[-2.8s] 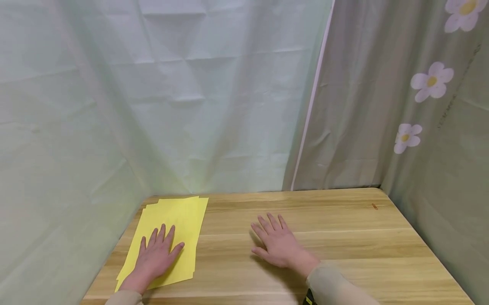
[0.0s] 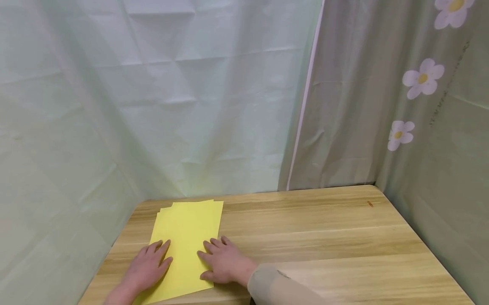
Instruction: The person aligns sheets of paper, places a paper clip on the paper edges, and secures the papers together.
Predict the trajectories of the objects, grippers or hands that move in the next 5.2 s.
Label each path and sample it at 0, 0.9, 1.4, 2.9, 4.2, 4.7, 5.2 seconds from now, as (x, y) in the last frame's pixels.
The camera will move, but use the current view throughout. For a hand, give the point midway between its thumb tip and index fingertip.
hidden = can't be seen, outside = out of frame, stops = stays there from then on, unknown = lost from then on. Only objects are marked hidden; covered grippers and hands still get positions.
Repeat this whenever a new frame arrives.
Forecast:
stack of yellow paper sheets: (184, 246) (209, 246) (224, 245) (262, 244) (271, 246) stops
left hand: (162, 252) (186, 251) (202, 249) unknown
right hand: (189, 267) (219, 265) (235, 264) (276, 264) (286, 263) (284, 241) (305, 218)

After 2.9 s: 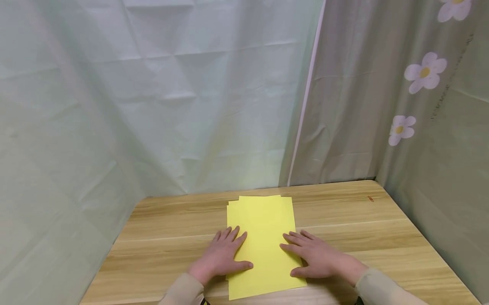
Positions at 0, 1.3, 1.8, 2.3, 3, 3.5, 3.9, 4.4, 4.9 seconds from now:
stack of yellow paper sheets: (264, 241) (273, 242) stops
right hand: (278, 260) (288, 259) (286, 237) (306, 214) (310, 216) (309, 217) (307, 218) stops

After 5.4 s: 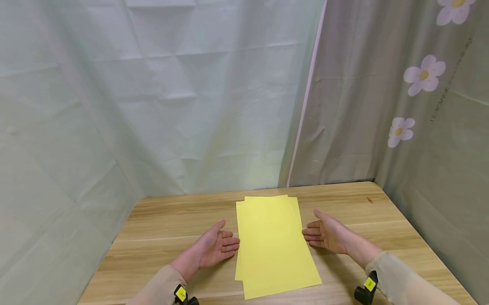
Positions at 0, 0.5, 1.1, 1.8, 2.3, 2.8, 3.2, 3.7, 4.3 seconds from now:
right hand: (302, 220) (302, 220) (301, 220) (299, 221) (299, 221) (296, 228) (286, 231) stops

